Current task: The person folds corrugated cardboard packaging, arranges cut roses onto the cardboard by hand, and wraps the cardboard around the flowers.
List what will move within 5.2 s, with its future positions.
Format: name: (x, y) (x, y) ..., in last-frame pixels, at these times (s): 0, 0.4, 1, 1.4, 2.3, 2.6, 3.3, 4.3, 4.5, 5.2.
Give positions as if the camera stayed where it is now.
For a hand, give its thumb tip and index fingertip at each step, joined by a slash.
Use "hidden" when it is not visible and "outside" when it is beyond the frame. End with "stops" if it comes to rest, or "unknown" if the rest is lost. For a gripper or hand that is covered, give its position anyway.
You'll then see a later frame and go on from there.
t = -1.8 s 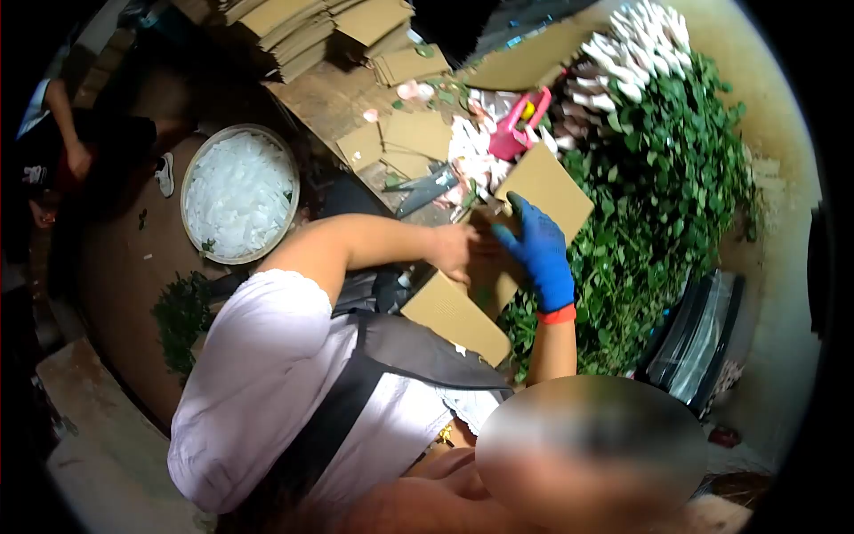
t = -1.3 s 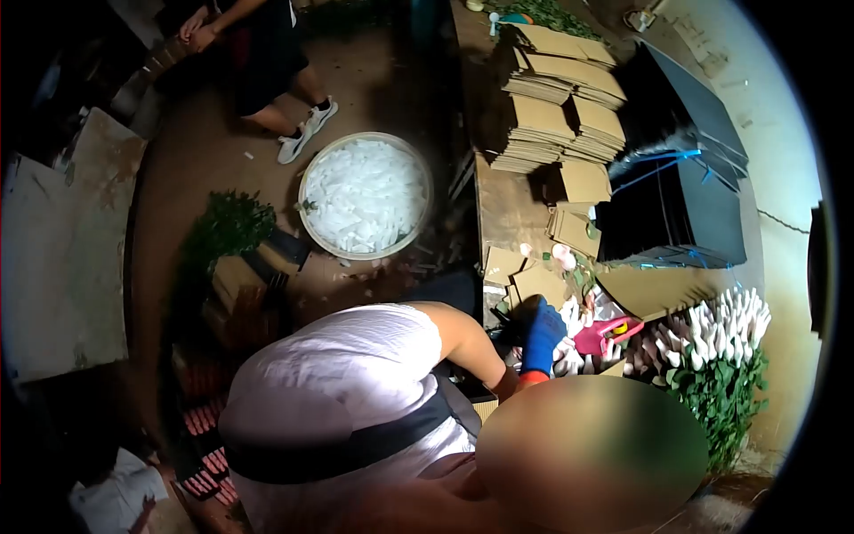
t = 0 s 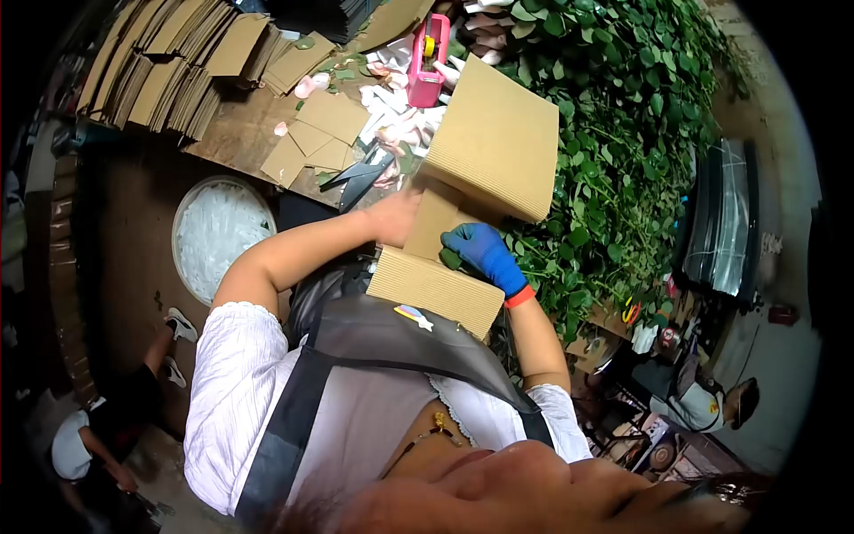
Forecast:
small cardboard piece: (432, 224) (429, 225) (437, 219) (431, 230) (440, 209) (440, 209) hidden hidden hidden hidden
long-stemmed pink rose: hidden hidden hidden hidden hidden (551, 130) (498, 251) (501, 270) hidden hidden
long-stemmed pink rose: hidden hidden hidden hidden hidden hidden hidden (594, 131) (512, 249) (508, 259)
left hand: (425, 240)/(437, 219) (413, 231)/(416, 225) (419, 235)/(423, 226) (412, 234)/(416, 226) (414, 252)/(431, 223) (417, 250)/(423, 234) (416, 254)/(442, 206) (424, 237)/(432, 229) (422, 236)/(434, 192) (428, 238)/(443, 218)
right hand: (444, 240)/(454, 251) (441, 240)/(453, 246) (559, 147)/(569, 126) (597, 189)/(601, 176) (536, 299)/(533, 281) (579, 138)/(584, 123) (549, 265)/(547, 249) (651, 237)/(662, 225) (569, 289)/(572, 280) (592, 128)/(589, 120)

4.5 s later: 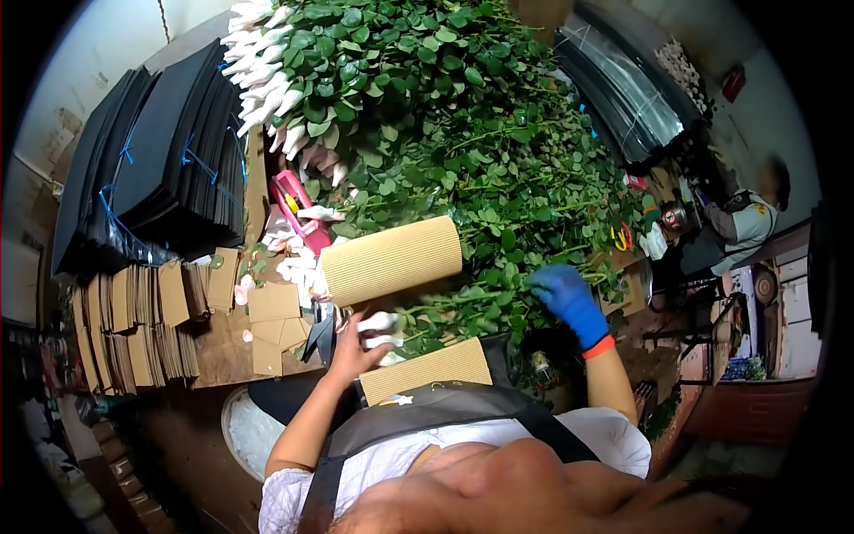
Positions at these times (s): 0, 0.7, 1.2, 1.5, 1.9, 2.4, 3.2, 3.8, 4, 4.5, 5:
pair of pink roses: hidden (430, 154) (441, 129) (446, 289) (449, 302) (450, 293) stops
white foam bud net: hidden hidden hidden hidden hidden (379, 303) (379, 303) (374, 301) (370, 305) (322, 334) hidden
left hand: (390, 346)/(372, 310) (392, 346)/(392, 324) (389, 335)/(386, 329) (393, 332)/(381, 314) (390, 332)/(354, 302) (387, 329)/(355, 299) (388, 331)/(374, 312) (391, 332)/(375, 313) (380, 318)/(364, 308) (310, 326)/(316, 334) (339, 316)/(346, 326)
right hand: (534, 288)/(530, 280) (453, 146)/(446, 141) (535, 137)/(522, 115) (506, 277)/(490, 261) (499, 286)/(480, 272) (494, 284)/(489, 268) (441, 316)/(428, 290) (398, 307)/(405, 298) (402, 308)/(410, 299) (404, 308)/(407, 292) (403, 309)/(405, 293)

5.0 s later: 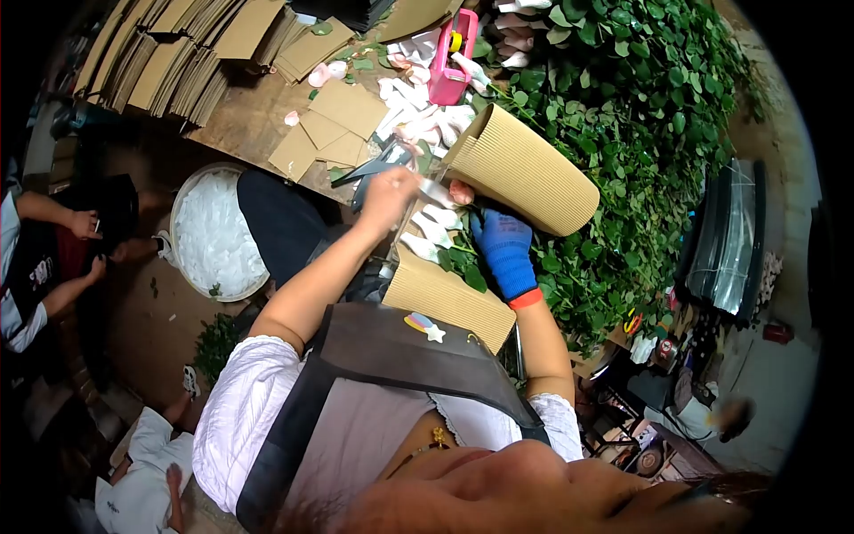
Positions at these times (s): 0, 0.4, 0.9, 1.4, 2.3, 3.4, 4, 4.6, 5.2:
long-stemmed pink rose: hidden hidden hidden hidden hidden (572, 150) (559, 138) (615, 213) (531, 284)
white foam bud net: (442, 216) (444, 216) (397, 195) hidden hidden hidden hidden hidden hidden
white foam bud net: (432, 231) (432, 231) (432, 231) (395, 195) hidden hidden hidden hidden hidden
white foam bud net: (420, 248) (420, 248) (420, 248) (420, 248) (250, 231) hidden hidden hidden hidden
white foam bud net: hidden hidden hidden hidden hidden (502, 77) (513, 140) (519, 189) (438, 239)
left hand: (418, 175)/(414, 188) (445, 218)/(438, 207) (405, 210)/(392, 198) (384, 193)/(387, 197) (247, 219)/(240, 227) (457, 240)/(444, 223) (333, 247)/(318, 222) (429, 214)/(437, 161) (423, 250)/(440, 217)
right hand: (471, 218)/(482, 205) (463, 233)/(481, 209) (466, 239)/(475, 222) (459, 250)/(471, 239) (449, 256)/(457, 255) (486, 270)/(491, 266) (608, 173)/(613, 161) (667, 253)/(675, 232) (599, 331)/(610, 311)

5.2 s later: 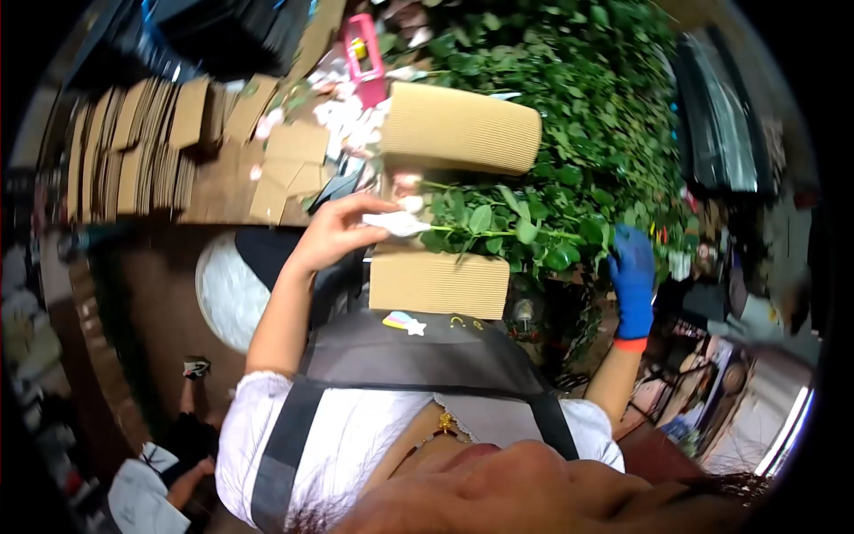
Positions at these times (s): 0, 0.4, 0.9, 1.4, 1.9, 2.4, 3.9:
long-stemmed pink rose: (507, 231) (486, 240) (493, 249) stops
white foam bud net: (396, 223) (410, 240) (401, 239) hidden hidden hidden hidden
left hand: (384, 238)/(391, 202) (399, 244)/(397, 235) (373, 239)/(372, 233) (402, 242)/(381, 188) (406, 245)/(394, 188) (409, 227)/(396, 192) (413, 202)/(398, 188)
right hand: (611, 256)/(611, 230) (482, 235)/(483, 224) (443, 237)/(451, 234) (436, 234)/(444, 225) (427, 230)/(431, 222) (424, 212)/(434, 201) (434, 208)/(428, 182)

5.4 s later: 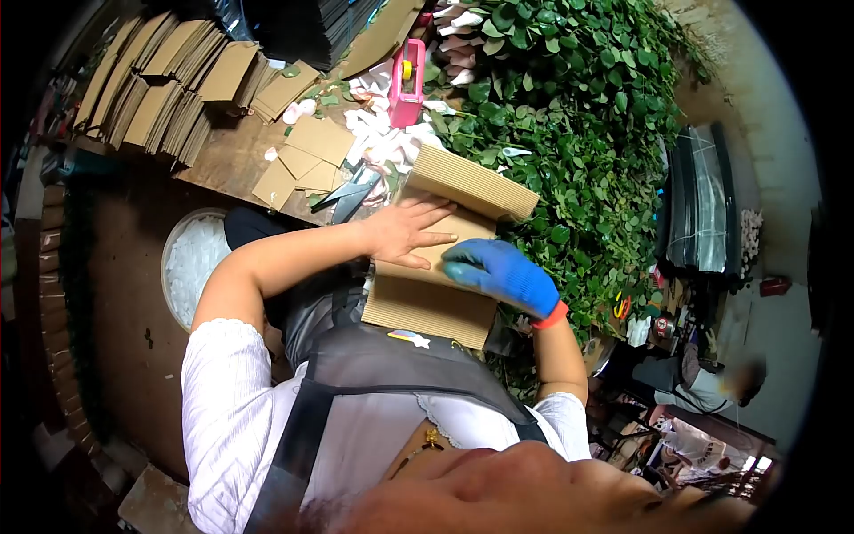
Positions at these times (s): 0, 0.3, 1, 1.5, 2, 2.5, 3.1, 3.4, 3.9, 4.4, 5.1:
corrugated cardboard wrapper: (451, 247) (448, 234) (446, 236) (444, 237) (452, 214) (438, 233) (436, 237) (435, 240) (446, 252) (446, 248) (445, 237)
small cardboard piece: (320, 139) (320, 139) (320, 139) (320, 139) (320, 139) (320, 139) (329, 133) (331, 110) (429, 229) (422, 242) (425, 253)
left hand: (427, 267)/(455, 235) (426, 263)/(455, 229) (324, 157)/(325, 99) (249, 516)/(223, 520) (722, 502)/(682, 416) (389, 177)/(394, 162) (302, 150)/(327, 117) (319, 141)/(306, 100) (404, 243)/(400, 243) (421, 262)/(449, 220) (415, 259)/(445, 236)
right hand: (451, 285)/(450, 260) (421, 288)/(417, 260) (426, 251)/(422, 243) stops

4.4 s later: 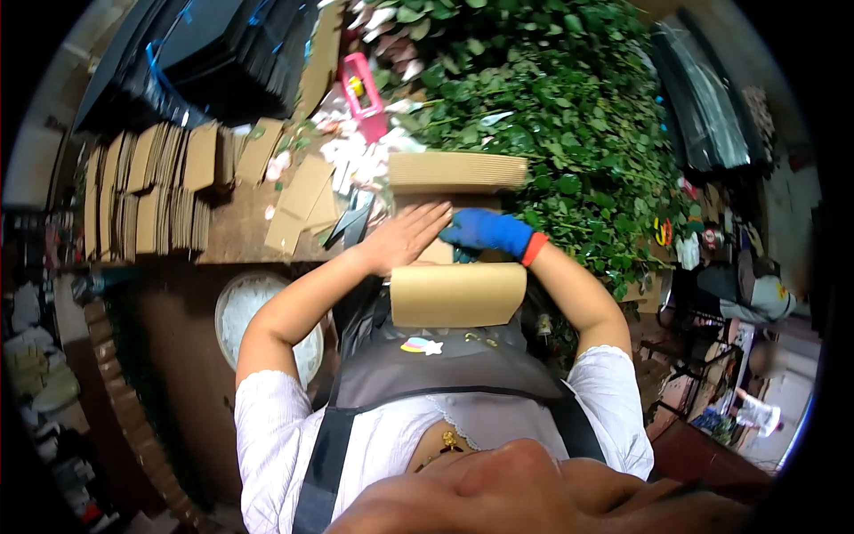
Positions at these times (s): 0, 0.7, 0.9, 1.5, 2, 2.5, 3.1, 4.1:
corrugated cardboard wrapper: (456, 240) (451, 230) (457, 220) (456, 221) (456, 219) (457, 209) (456, 206) (459, 200)
small cardboard piece: (432, 243) (449, 250) (450, 228) (449, 222) (444, 223) (439, 213) hidden hidden
long-stemmed pink rose: hidden hidden hidden (529, 54) (502, 124) (505, 106) stops
left hand: (434, 264)/(447, 214) (430, 261)/(450, 230) (433, 257)/(448, 228) (431, 257)/(445, 229) (429, 258)/(442, 231) (432, 255)/(440, 225) (423, 249)/(440, 227) (422, 245)/(437, 227)
right hand: (444, 235)/(453, 238) (456, 215)/(441, 188) (507, 82)/(494, 62) (549, 43)/(544, 40) (515, 174)/(511, 135) outside outside outside

